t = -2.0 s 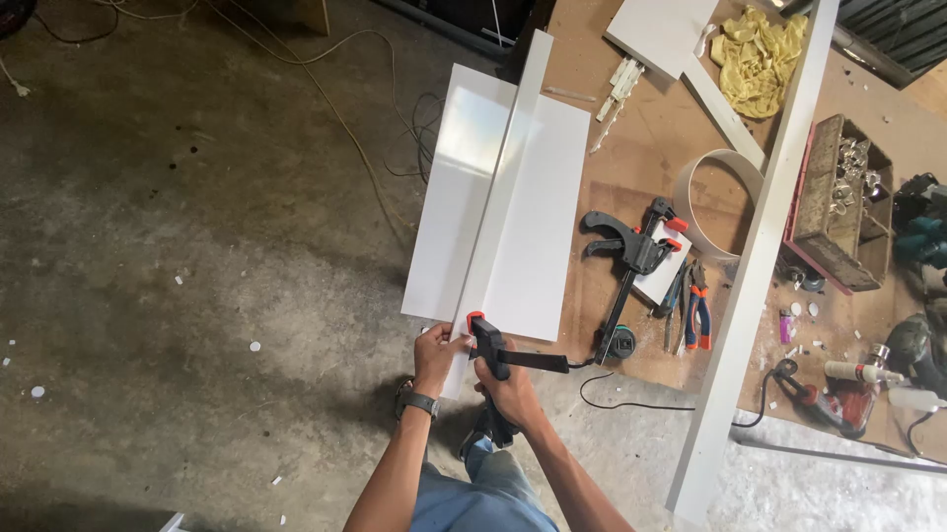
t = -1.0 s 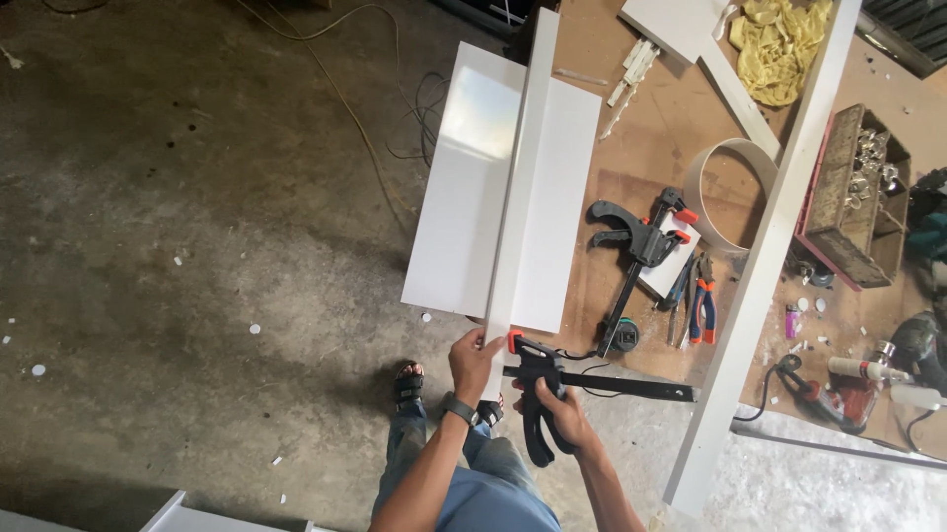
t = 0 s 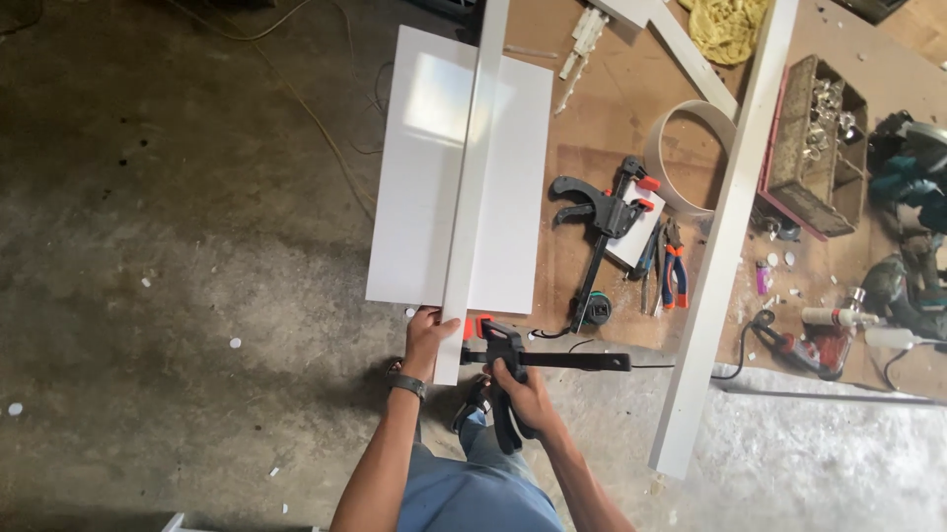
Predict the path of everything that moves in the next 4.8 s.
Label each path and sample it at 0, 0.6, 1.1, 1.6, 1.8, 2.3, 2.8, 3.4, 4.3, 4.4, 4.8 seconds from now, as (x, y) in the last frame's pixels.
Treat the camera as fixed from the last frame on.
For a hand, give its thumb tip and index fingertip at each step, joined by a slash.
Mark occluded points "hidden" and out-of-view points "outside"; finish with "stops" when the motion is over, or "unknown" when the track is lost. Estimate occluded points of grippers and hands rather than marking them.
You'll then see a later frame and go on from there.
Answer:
black bar clamp with orange pads: (506, 359) (510, 368) (504, 373) (502, 370) (490, 353) (486, 350) (491, 352) (488, 352) (476, 340) stops
left hand: (455, 322)/(448, 307) (456, 321)/(452, 306) (425, 301)/(424, 298) (423, 296)/(428, 298) (440, 311)/(436, 305) (449, 318)/(443, 313) (409, 292)/(414, 294) (410, 294)/(412, 293) (439, 314)/(439, 316) stops
right hand: (498, 362)/(492, 364) (498, 371)/(496, 366) (496, 375)/(493, 364) (493, 373)/(494, 357) (477, 357)/(482, 345) (474, 352)/(475, 347) (482, 357)/(477, 362) (478, 355)/(479, 337) (463, 345)/(467, 328) stops

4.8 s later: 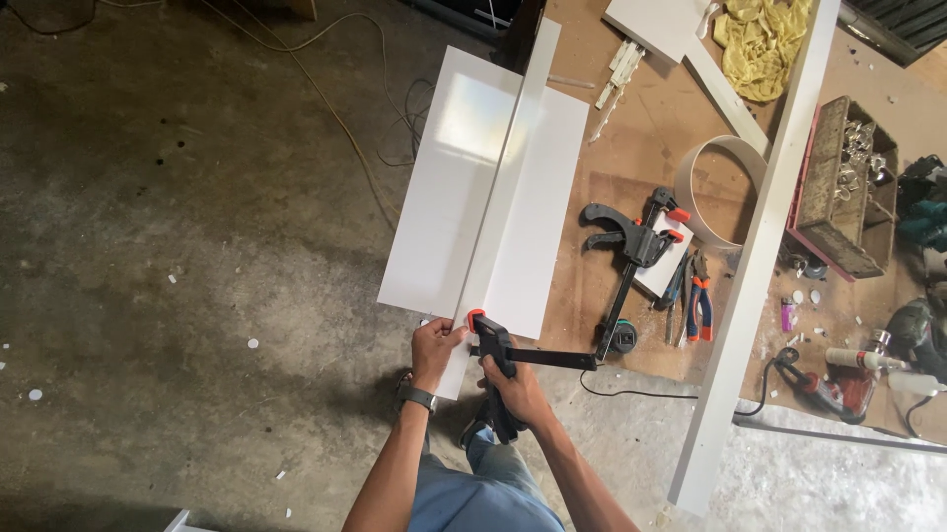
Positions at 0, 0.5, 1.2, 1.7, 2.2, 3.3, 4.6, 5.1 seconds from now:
black bar clamp with orange pads: (499, 353) (502, 362) (697, 333) (696, 283) (680, 279) (688, 288) stops
short narrow white strip: (497, 208) (499, 210) (491, 227) (532, 212) (540, 208) (534, 215) (548, 220) (598, 251)
left hand: (464, 328)/(463, 329) (462, 328)/(460, 329) (447, 336)/(441, 333) (461, 324)/(455, 327) (462, 325)/(458, 328) (460, 322)/(457, 324) (490, 326)/(482, 327) (557, 311)/(562, 316)
right hand: (485, 357)/(488, 346) (489, 370)/(500, 343) (682, 356)/(707, 313) (677, 311)/(691, 260) (665, 312)/(688, 263) (684, 391)/(746, 384) unknown

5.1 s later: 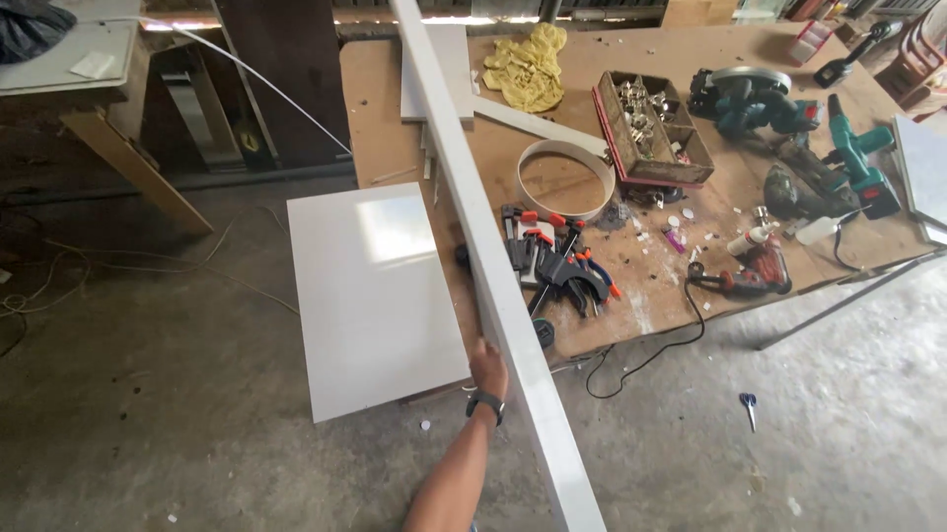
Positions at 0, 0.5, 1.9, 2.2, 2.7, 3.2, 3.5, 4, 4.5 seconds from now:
short narrow white strip: (471, 281) (491, 252) stops
long wide white board: hidden (427, 308) (347, 292) (345, 290) (351, 288) (357, 295) (352, 290) (345, 291) (344, 293)
left hand: (484, 344)/(492, 345) (432, 434)/(456, 434) (428, 412)/(425, 402) (429, 414)/(423, 398) (426, 418)/(413, 402) stops

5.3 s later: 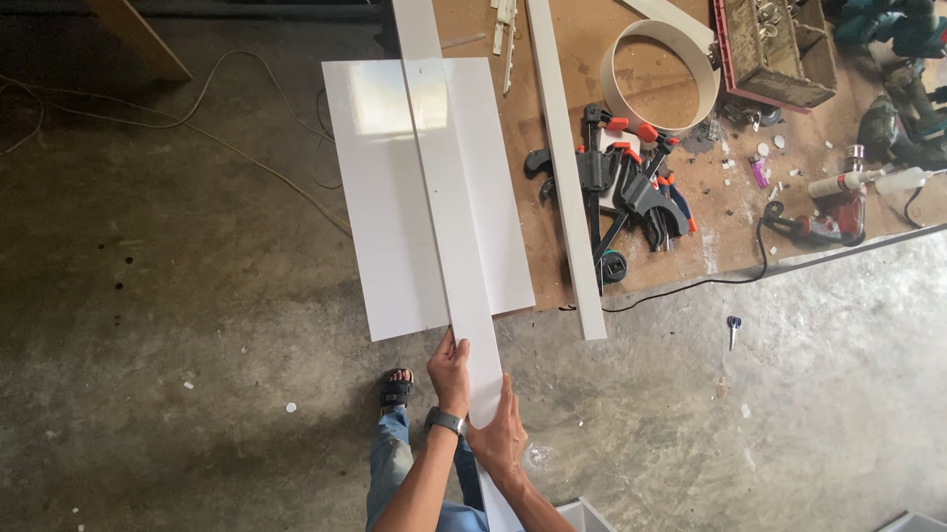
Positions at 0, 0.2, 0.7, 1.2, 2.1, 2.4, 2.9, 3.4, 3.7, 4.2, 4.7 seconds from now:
black bar clamp with orange pads: (638, 194) (638, 194) (638, 194) (638, 194) (638, 194) (638, 194) (638, 194) (621, 200) (629, 183) (713, 169) (572, 331)
long wide white board: (454, 225) (452, 223) (452, 224) (453, 222) (415, 211) (417, 212) (424, 223) (391, 235) (415, 217) stops
left hand: (464, 341)/(453, 322) (463, 340)/(455, 323) (467, 337)/(463, 324) (467, 336)/(464, 324) (462, 326)/(454, 319) (465, 330)/(454, 323) (462, 333)/(457, 327) (453, 336)/(428, 342) (506, 319)/(489, 322) (479, 330)/(472, 316) (495, 360)/(489, 348)
right hand: (461, 416)/(511, 375) (461, 419)/(511, 373) (458, 421)/(513, 373) (462, 420)/(513, 372) (667, 346)/(691, 319) (661, 268)/(672, 225) (635, 273)/(639, 229) (651, 224)/(651, 172) (634, 216)/(646, 145) (724, 204)/(719, 150) (592, 357)/(574, 362)

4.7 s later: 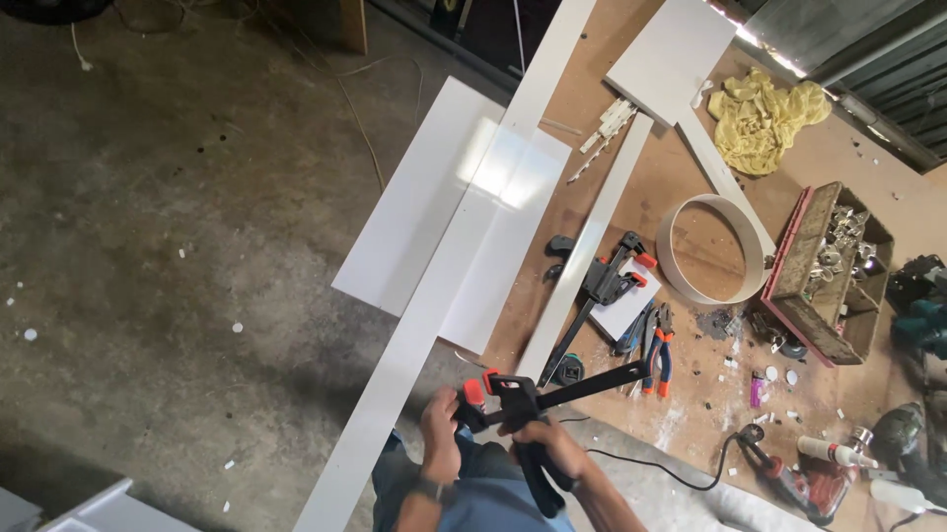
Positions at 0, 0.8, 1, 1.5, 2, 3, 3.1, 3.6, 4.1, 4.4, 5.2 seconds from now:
black bar clamp with orange pads: (521, 405) (466, 380) (464, 375) (454, 373) (446, 383) (430, 374) stops
left hand: (443, 391)/(445, 382) (388, 300)/(390, 305) (384, 302)/(386, 303) (395, 326)/(392, 339) (384, 344)/(381, 344) (386, 343)/(384, 341) (389, 344)/(391, 348) (394, 338)/(409, 348) (387, 336)/(406, 338) (392, 342)/(403, 345) (390, 341)/(392, 325)
right hand: (522, 433)/(504, 431) (458, 408)/(452, 393) (455, 404)/(448, 386) (437, 399)/(431, 387) (428, 403)/(423, 383) (430, 368)/(411, 375) (426, 366)/(411, 374) (418, 393)/(414, 380) (422, 384)/(420, 371) (423, 381)/(417, 370) (419, 391)/(415, 374)

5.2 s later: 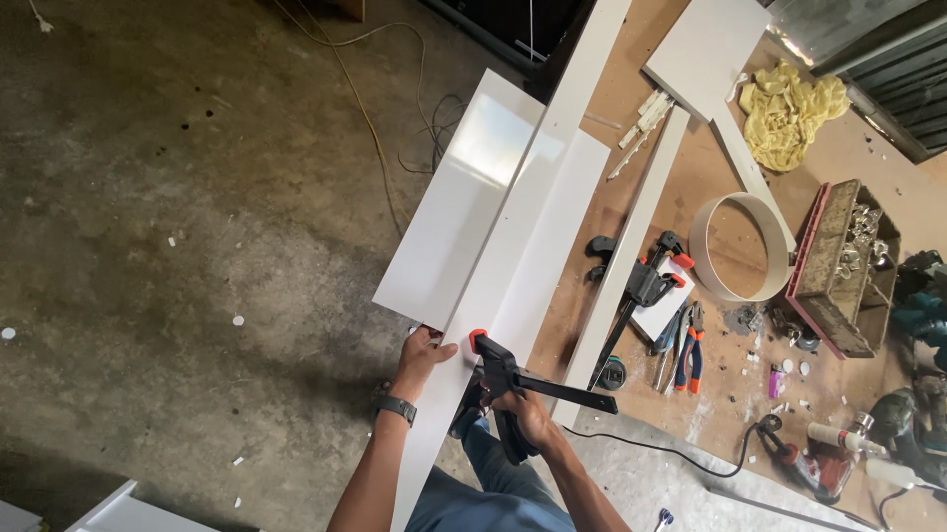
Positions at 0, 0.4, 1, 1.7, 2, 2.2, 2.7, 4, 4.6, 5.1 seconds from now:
black bar clamp with orange pads: (503, 375) (502, 370) (496, 374) (494, 374) (491, 370) (492, 371) (492, 371) (482, 380) stops
left hand: (454, 347)/(452, 329) (451, 347)/(445, 322) (448, 344)/(443, 346) (449, 345)/(442, 340) (450, 344)/(442, 344) (451, 347)/(444, 348) (447, 345)/(446, 349) (451, 345)/(443, 353) (451, 341)/(444, 340) (451, 342)/(444, 343)
right hand: (500, 401)/(487, 381) (500, 397)/(487, 378) (487, 401)/(479, 383) (487, 386)/(476, 378) (502, 370)/(476, 375) (490, 372)/(475, 379) (487, 385)/(473, 391) (462, 412)/(463, 407) stops

